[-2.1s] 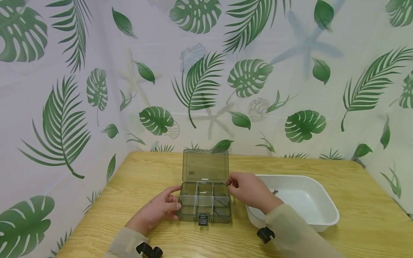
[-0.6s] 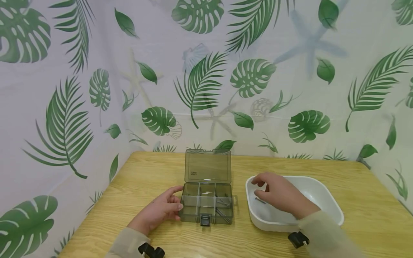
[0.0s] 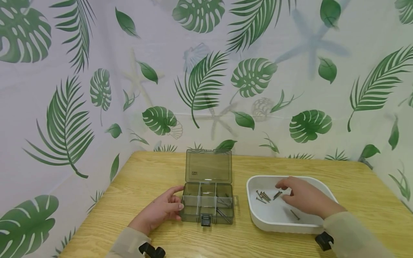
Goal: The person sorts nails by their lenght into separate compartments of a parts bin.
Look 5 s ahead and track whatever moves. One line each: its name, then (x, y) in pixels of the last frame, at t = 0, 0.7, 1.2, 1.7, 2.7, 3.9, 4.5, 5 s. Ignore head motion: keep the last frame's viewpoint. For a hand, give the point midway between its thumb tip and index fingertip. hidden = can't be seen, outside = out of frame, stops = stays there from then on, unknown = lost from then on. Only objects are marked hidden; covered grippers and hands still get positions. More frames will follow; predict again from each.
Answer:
dark metal nail: (278, 196) (276, 199) (282, 209) (277, 202) (243, 188) hidden hidden hidden
right hand: (279, 188) (282, 197) (285, 201) (282, 198) (246, 183) (241, 181) (261, 186) (284, 200)

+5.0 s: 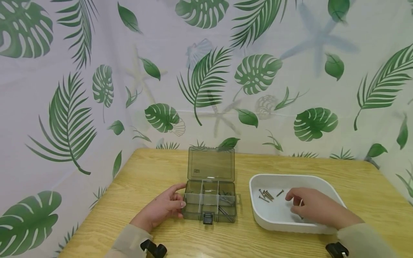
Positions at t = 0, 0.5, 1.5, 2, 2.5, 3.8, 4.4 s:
long metal nail: (301, 216) (298, 210) (283, 199) (257, 196) (224, 200) hidden hidden
right hand: (287, 199) (294, 205) (284, 195) (262, 192) (231, 195) (229, 189) (257, 186)

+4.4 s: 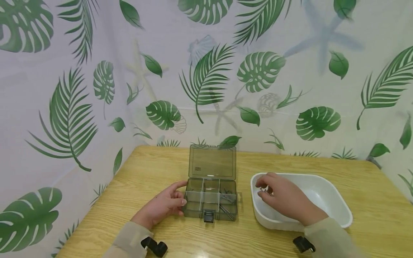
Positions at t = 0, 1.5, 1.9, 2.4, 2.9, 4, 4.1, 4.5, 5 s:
dark metal nail: hidden (284, 207) (283, 203) (269, 192) (246, 189) (210, 194) (208, 206) stops
right hand: (259, 185) (287, 200) (285, 198) (268, 186) (247, 183) (216, 188) (218, 188) (233, 184) (256, 184)

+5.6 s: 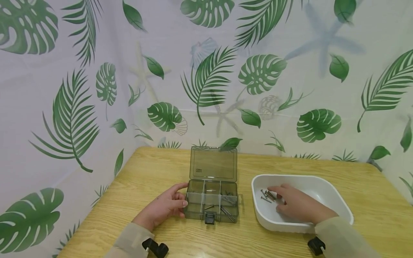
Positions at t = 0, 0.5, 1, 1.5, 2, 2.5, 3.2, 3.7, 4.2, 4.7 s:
short brass-colored nail: (272, 195) (272, 195) (275, 197) (280, 203) (272, 196) (252, 192) (223, 187) (209, 184) hidden hidden
right hand: (272, 193) (273, 194) (276, 197) (280, 197) (273, 191) (255, 186) (226, 183) (217, 180) (227, 182) (249, 183)

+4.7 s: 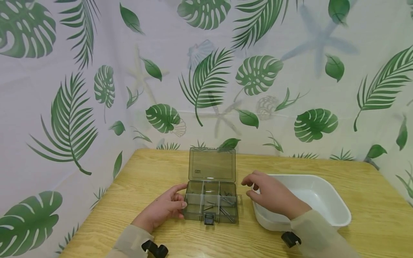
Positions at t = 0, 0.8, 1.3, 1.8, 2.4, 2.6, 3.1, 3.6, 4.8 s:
short brass-colored nail: (270, 199) (270, 199) (274, 203) (275, 203) (263, 196) (258, 194) (237, 190) (219, 188) hidden
right hand: (248, 184) (271, 194) (275, 199) (275, 198) (264, 190) (259, 188) (240, 185) (224, 183) (220, 181)

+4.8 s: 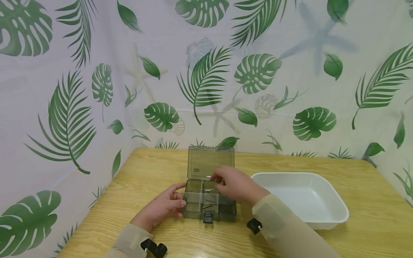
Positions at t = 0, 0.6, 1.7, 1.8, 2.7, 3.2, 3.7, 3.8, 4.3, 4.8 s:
metal nail: hidden hidden (266, 199) (266, 199) (272, 203) (270, 201) (262, 196) (260, 195) (238, 192) (212, 194)
right hand: (219, 179) (233, 178) (267, 190) (267, 191) (274, 197) (272, 196) (263, 190) (260, 189) (243, 186) (219, 189)

